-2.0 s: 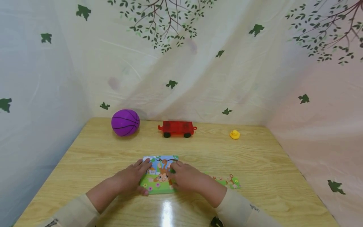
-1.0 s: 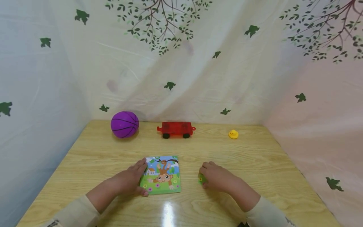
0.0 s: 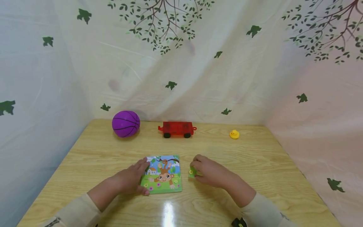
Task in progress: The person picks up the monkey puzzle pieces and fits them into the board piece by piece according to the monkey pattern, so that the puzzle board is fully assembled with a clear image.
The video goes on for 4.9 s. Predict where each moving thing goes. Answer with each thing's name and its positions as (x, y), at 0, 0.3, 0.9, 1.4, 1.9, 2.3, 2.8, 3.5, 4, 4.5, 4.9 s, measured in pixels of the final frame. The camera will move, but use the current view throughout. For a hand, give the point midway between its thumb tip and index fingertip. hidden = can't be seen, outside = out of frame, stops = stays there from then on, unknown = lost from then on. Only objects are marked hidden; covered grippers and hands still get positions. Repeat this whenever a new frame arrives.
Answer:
green puzzle piece with yellow flower: (193, 173) (179, 176) (150, 182) (148, 183) (147, 184) (146, 188) stops
green puzzle piece with pink flower: (218, 182) (218, 182) (218, 182) (218, 182) (218, 182) (218, 182) (218, 182) (218, 182) (215, 182) (212, 181) (207, 171)
right hand: (193, 174) (181, 175) (157, 184) (156, 188) (155, 193) (154, 194) (153, 195) (163, 191) (209, 183) (213, 183) (204, 173)

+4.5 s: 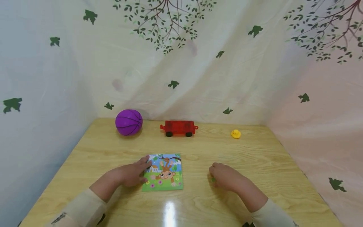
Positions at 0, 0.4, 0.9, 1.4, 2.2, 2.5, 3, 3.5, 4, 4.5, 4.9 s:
green puzzle piece with pink flower: (213, 179) (208, 169) (182, 168) (158, 174) (158, 180) (159, 182) (158, 183) (160, 183) stops
right hand: (214, 181) (206, 171) (181, 170) (158, 176) (157, 182) (158, 184) (157, 195) (160, 192) (194, 173) (224, 177) (231, 181)

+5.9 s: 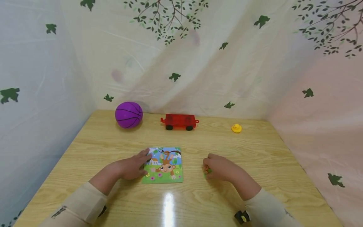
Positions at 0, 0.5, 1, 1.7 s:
green puzzle piece with monkey ear: (208, 170) (182, 170) (174, 172) (172, 175)
right hand: (207, 175) (183, 174) (172, 176) (172, 177)

